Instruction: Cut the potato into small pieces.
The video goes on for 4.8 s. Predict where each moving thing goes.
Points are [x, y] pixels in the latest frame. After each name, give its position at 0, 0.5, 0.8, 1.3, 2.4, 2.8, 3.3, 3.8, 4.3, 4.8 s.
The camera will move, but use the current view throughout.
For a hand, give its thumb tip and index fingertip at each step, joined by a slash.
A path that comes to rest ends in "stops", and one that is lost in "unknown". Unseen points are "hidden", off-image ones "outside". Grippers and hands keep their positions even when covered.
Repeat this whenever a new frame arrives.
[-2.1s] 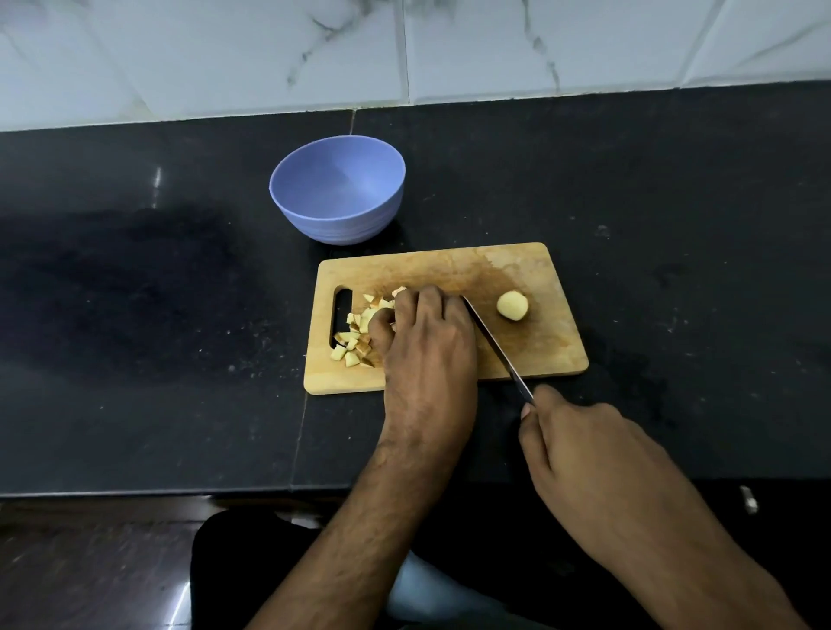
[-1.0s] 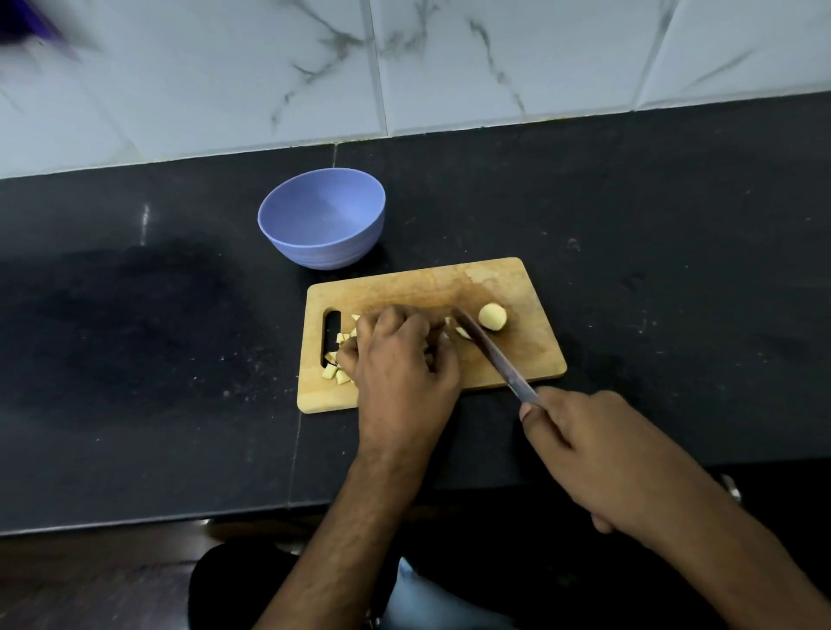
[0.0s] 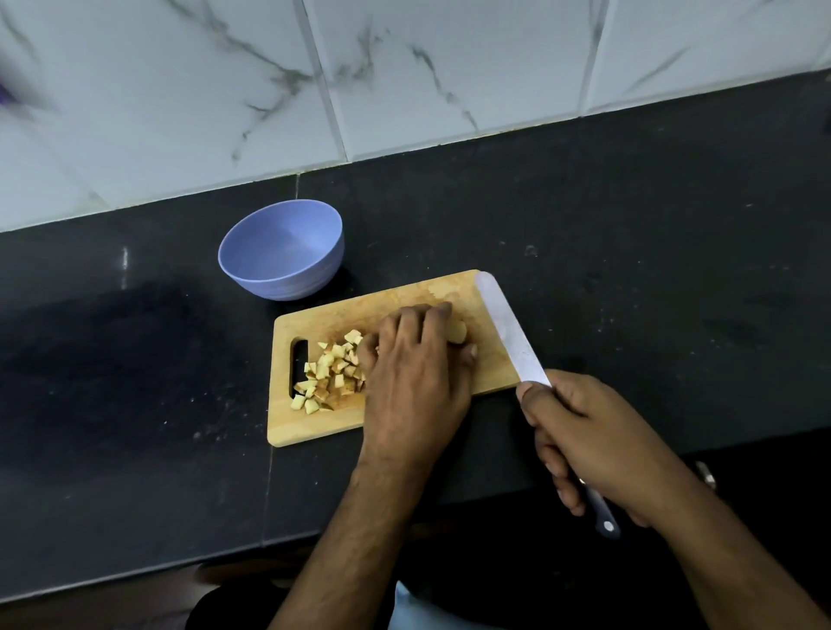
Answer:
kitchen knife with black handle: [525, 360] [517, 361] [512, 363] [513, 363] [487, 386] [494, 396] [493, 385] [495, 408] [483, 395] [468, 385]
potato chunk: [454, 331] [454, 336] [451, 331] [452, 350] [440, 354] [440, 352] [439, 357] [444, 363] [437, 362] [436, 360]
left hand: [468, 343]/[446, 312] [470, 338]/[456, 323] [466, 333]/[455, 313] [471, 352]/[449, 347] [452, 359]/[450, 340] [456, 358]/[446, 345] [453, 369]/[447, 326] [460, 371]/[454, 309] [445, 369]/[439, 350] [445, 369]/[441, 355]
right hand: [520, 388]/[539, 427] [517, 392]/[535, 431] [513, 392]/[529, 431] [515, 391]/[529, 434] [508, 413]/[524, 445] [518, 425]/[533, 451] [511, 408]/[529, 435] [505, 432]/[531, 446] [505, 421]/[527, 451] [482, 407]/[497, 429]

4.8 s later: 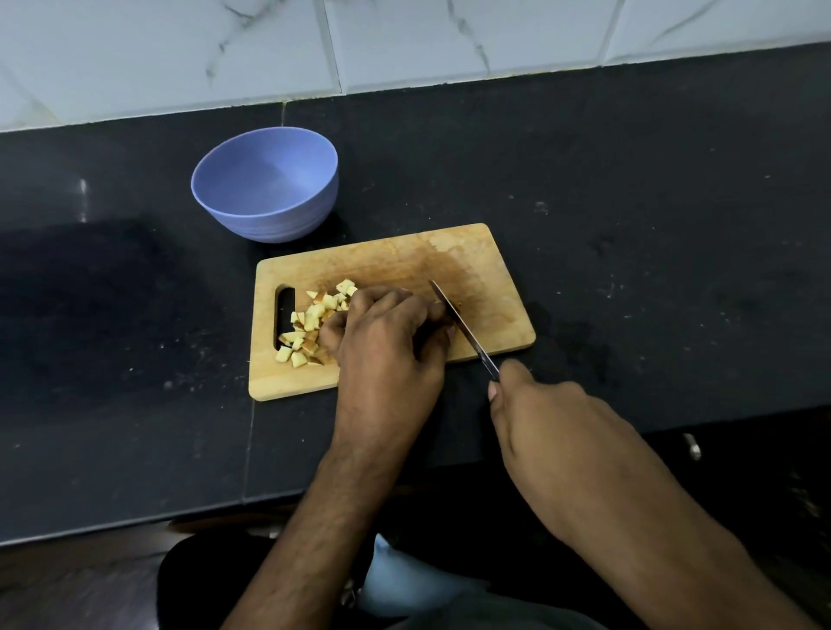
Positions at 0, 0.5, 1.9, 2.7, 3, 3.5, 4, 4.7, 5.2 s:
kitchen knife with black handle: [475, 344] [500, 382] [477, 369] [459, 358] [456, 358] [444, 340] [474, 386] [487, 375] [479, 373]
left hand: [448, 327]/[444, 311] [451, 326]/[438, 316] [434, 327]/[427, 309] [428, 322]/[427, 307] [423, 323]/[429, 316] [419, 323]/[427, 313] [420, 320]/[410, 293] [432, 334]/[413, 308] [419, 332]/[422, 306]
right hand: [490, 369]/[503, 392] [518, 419]/[539, 445] [497, 404]/[515, 424] [471, 388]/[487, 422] [469, 390]/[482, 419] [456, 377]/[463, 390] [490, 424]/[503, 451] [504, 403]/[519, 434] [495, 402]/[509, 431]

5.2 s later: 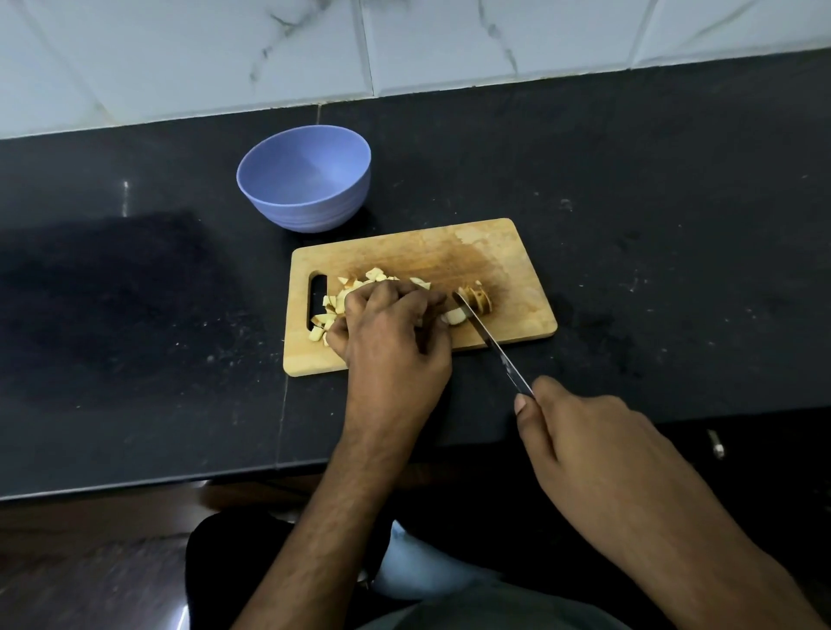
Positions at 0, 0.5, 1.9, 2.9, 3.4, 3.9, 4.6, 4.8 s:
kitchen knife with black handle: [501, 353] [497, 355] [506, 358] [513, 352] [533, 358] [524, 342] [522, 346] [516, 343]
left hand: [444, 317]/[447, 293] [453, 314]/[451, 310] [421, 328]/[442, 310] [423, 299]/[423, 302] [469, 294]/[464, 280] [438, 289]/[444, 289] [443, 285]/[452, 274] [478, 315]/[456, 294]
right hand: [517, 380]/[529, 410] [511, 380]/[527, 423] [520, 385]/[550, 425] [524, 378]/[561, 420] [550, 380]/[582, 420] [539, 371]/[572, 410] [537, 376]/[568, 414] [536, 372]/[561, 404]

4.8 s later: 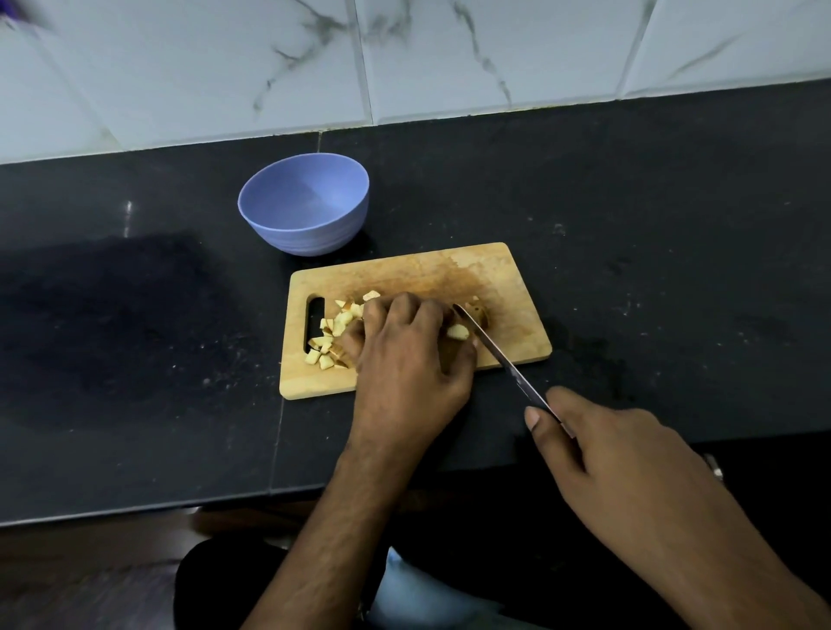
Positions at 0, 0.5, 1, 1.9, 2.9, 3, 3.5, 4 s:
kitchen knife with black handle: [510, 368] [501, 369] [492, 361] [475, 345] [494, 373] [483, 378] [483, 390] [512, 366]
left hand: [473, 339]/[452, 317] [460, 336]/[450, 320] [459, 334]/[454, 318] [454, 335]/[451, 323] [445, 338]/[434, 330] [444, 339]/[433, 330] [426, 331]/[414, 313] [431, 326]/[420, 315]
right hand: [531, 397]/[556, 430] [519, 397]/[536, 428] [504, 385]/[513, 418] [484, 367]/[495, 389] [507, 410]/[524, 449] [494, 411]/[507, 445] [499, 419]/[524, 454] [530, 396]/[552, 439]

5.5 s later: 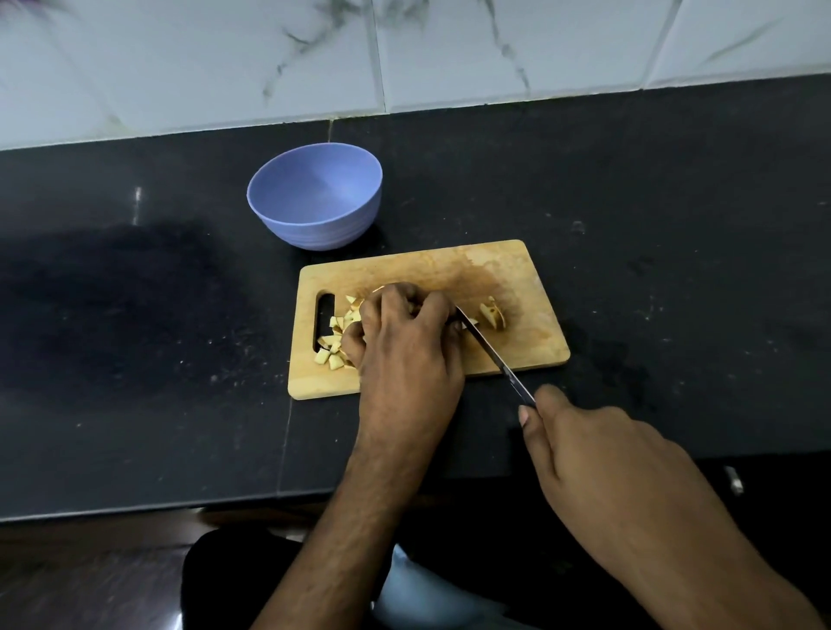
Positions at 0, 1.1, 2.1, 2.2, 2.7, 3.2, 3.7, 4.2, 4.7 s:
kitchen knife with black handle: [504, 366] [495, 357] [509, 368] [509, 366] [519, 329] stops
potato chunk: [492, 313] [492, 313] [492, 313] [492, 313] [492, 313] [489, 307] [484, 298] stops
left hand: [451, 325]/[450, 317] [453, 327]/[452, 320] [441, 318]/[439, 305] [453, 315]/[453, 306] [451, 309]/[445, 294] [485, 307]/[488, 301] [487, 304]/[479, 297] [479, 304]/[475, 300] [490, 296]/[481, 301]
right hand: [517, 391]/[532, 414] [503, 388]/[510, 398] [519, 421]/[523, 406] [515, 409]/[524, 415] [527, 351]/[521, 364] [528, 349]/[524, 368] [530, 353]/[530, 374] stops

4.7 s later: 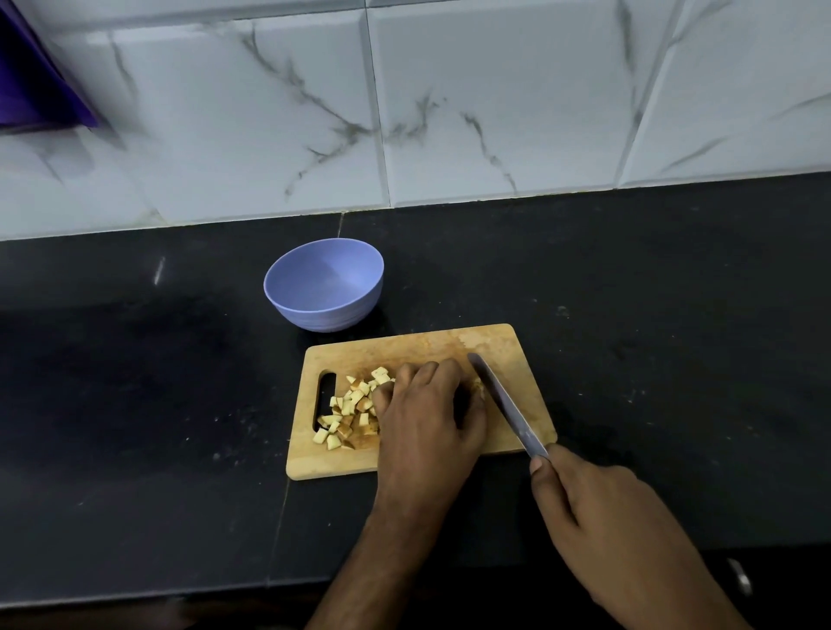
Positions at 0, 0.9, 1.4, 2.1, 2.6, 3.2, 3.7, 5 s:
kitchen knife with black handle: [517, 420] [517, 420] [517, 420] [518, 422] [515, 439] [513, 440] [507, 446] [520, 412]
potato chunk: [473, 386] [464, 377] [464, 395] [472, 400] [474, 398] [470, 399] [463, 409] [480, 397]
left hand: [483, 386]/[474, 391] [471, 381]/[469, 379] [474, 394]/[462, 375] [487, 402]/[469, 370] [484, 408]/[474, 379] [483, 405]/[469, 379] [471, 417]/[459, 397] [446, 402]/[449, 379]
right hand: [526, 446]/[527, 468] [530, 447]/[529, 474] [528, 449]/[527, 473] [528, 452]/[526, 472] [526, 470]/[538, 493] [531, 480]/[539, 496] [517, 482]/[531, 512] [533, 443]/[536, 473]

